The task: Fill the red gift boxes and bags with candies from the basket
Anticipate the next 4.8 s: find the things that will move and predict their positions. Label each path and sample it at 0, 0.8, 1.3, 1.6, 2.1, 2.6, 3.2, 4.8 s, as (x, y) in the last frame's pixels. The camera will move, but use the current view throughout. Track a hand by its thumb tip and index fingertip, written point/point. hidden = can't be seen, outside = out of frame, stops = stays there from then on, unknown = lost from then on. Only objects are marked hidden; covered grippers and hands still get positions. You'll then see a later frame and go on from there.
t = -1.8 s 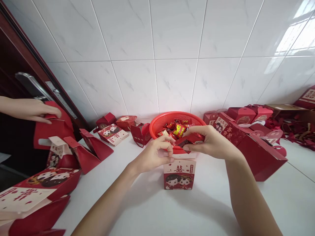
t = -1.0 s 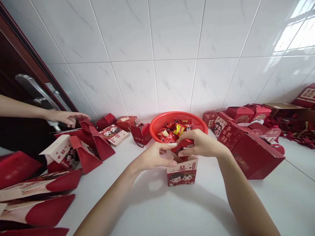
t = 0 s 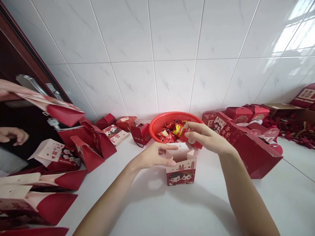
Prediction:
red and cream gift box with cartoon couple: (181, 170) (182, 168) (183, 166) (183, 167) (186, 167) (185, 170) (186, 170) (186, 214)
left hand: (177, 166)/(180, 148) (179, 160)/(182, 148) (176, 151)/(180, 141) (174, 154)/(176, 155) (176, 157)/(180, 159) (173, 159)/(181, 155) (177, 156)/(185, 152) (188, 161)/(192, 151)
right hand: (183, 133)/(186, 138) (190, 134)/(188, 134) (195, 141)/(195, 152) (191, 149)/(193, 153) (193, 150)/(192, 151) (194, 153)/(195, 156) (196, 155)/(194, 157) (217, 169)/(217, 171)

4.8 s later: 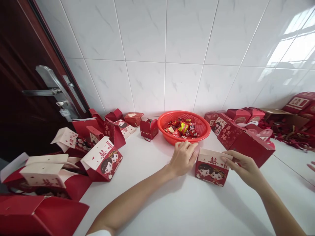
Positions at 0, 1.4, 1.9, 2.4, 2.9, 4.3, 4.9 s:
red and cream gift box with cartoon couple: (213, 168) (281, 142) (277, 139) stops
red and cream gift box with cartoon couple: (102, 160) (102, 160) (102, 160) (117, 158) (183, 150) (186, 162) (185, 163)
left hand: (195, 151)/(198, 144) (182, 139)/(184, 140) (140, 131)/(141, 126) (110, 146)/(108, 145) (179, 135)/(183, 136) (188, 150)/(189, 146) (188, 134)/(191, 133)
right hand: (222, 157)/(220, 160) (285, 134)/(281, 140) unknown

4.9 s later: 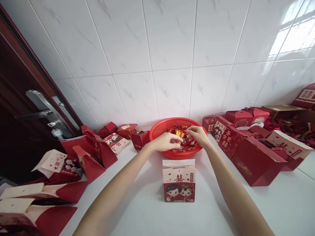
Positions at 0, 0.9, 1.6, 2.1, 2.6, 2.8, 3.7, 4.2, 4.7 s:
handful of red wrapped candies: hidden hidden hidden (186, 134) (188, 132) (190, 131) (192, 132) stops
left hand: (180, 147)/(184, 144) (177, 153)/(177, 154) (177, 135)/(180, 139) (182, 133)/(184, 132) (184, 153)/(192, 153) (186, 152)/(196, 151) (183, 141)/(185, 139) (178, 141)/(181, 140) unknown
right hand: (184, 131)/(186, 133) (184, 134)/(185, 135) (185, 132)/(186, 133) (184, 133)/(186, 135) (190, 126)/(192, 128) (191, 125)/(192, 128) stops

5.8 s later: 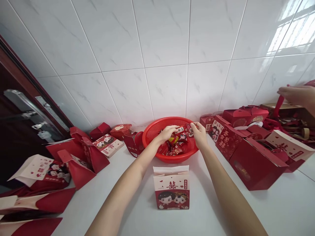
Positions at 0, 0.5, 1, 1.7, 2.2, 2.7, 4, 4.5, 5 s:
left hand: (180, 129)/(183, 129) (183, 130)/(185, 127) (178, 138)/(181, 137) (175, 140)/(173, 140) (175, 147)/(173, 147) (179, 138)/(180, 135) (173, 129)/(170, 132) (170, 151)/(169, 134) (174, 140)/(170, 132)
right hand: (189, 122)/(190, 127) (184, 126)/(186, 128) (192, 121)/(193, 124) (192, 120)/(193, 125) (192, 120)/(192, 124) (192, 120)/(192, 124) (183, 125)/(183, 129) stops

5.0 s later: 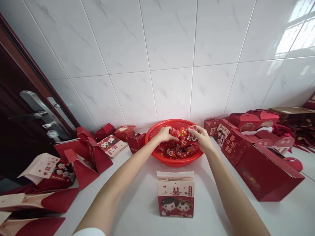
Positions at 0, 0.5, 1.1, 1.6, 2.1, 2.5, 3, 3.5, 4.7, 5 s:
red and cream gift box with cartoon couple: (176, 196) (176, 196) (176, 196) (176, 196) (176, 196) (176, 196) (176, 196) (176, 184) (177, 181) (177, 180)
handful of red wrapped candies: (193, 133) (193, 134) (193, 133) (194, 132) (192, 141) (193, 140) (192, 142) (195, 153) (175, 159) hidden
left hand: (178, 143)/(174, 135) (164, 148)/(165, 146) (162, 156)/(163, 152) (174, 138)/(172, 132) (175, 150)/(167, 141) (173, 151)/(170, 140) (173, 154)/(171, 153) (173, 163)/(178, 164) (173, 174)/(178, 158) (173, 174)/(178, 156)
right hand: (188, 128)/(189, 131) (188, 128)/(189, 131) (188, 128)/(190, 131) (189, 124)/(189, 128) (180, 139)/(182, 139) (184, 136)/(186, 136) (181, 136)/(185, 139) (181, 151)/(189, 154) (171, 152)/(172, 158) (172, 149)/(173, 155)

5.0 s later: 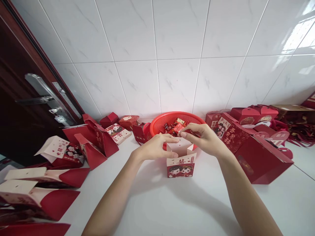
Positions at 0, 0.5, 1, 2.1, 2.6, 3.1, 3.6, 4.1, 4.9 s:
red and cream gift box with cartoon couple: (181, 163) (180, 164) (180, 161) (182, 152) (181, 153) outside (304, 147) (292, 150) (290, 147)
left hand: (179, 157)/(183, 142) (178, 157)/(185, 146) (173, 150)/(182, 151) (172, 134)/(173, 133) (171, 133)/(173, 123) (173, 131)/(173, 131) (174, 139)/(176, 139) (173, 140)/(176, 140) (118, 126)/(122, 124)
right hand: (180, 133)/(180, 140) (178, 148)/(175, 149) (191, 131)/(189, 132) (193, 124)/(196, 137) (192, 130)/(194, 137) outside outside (298, 140)/(312, 150) (196, 170)/(192, 174)

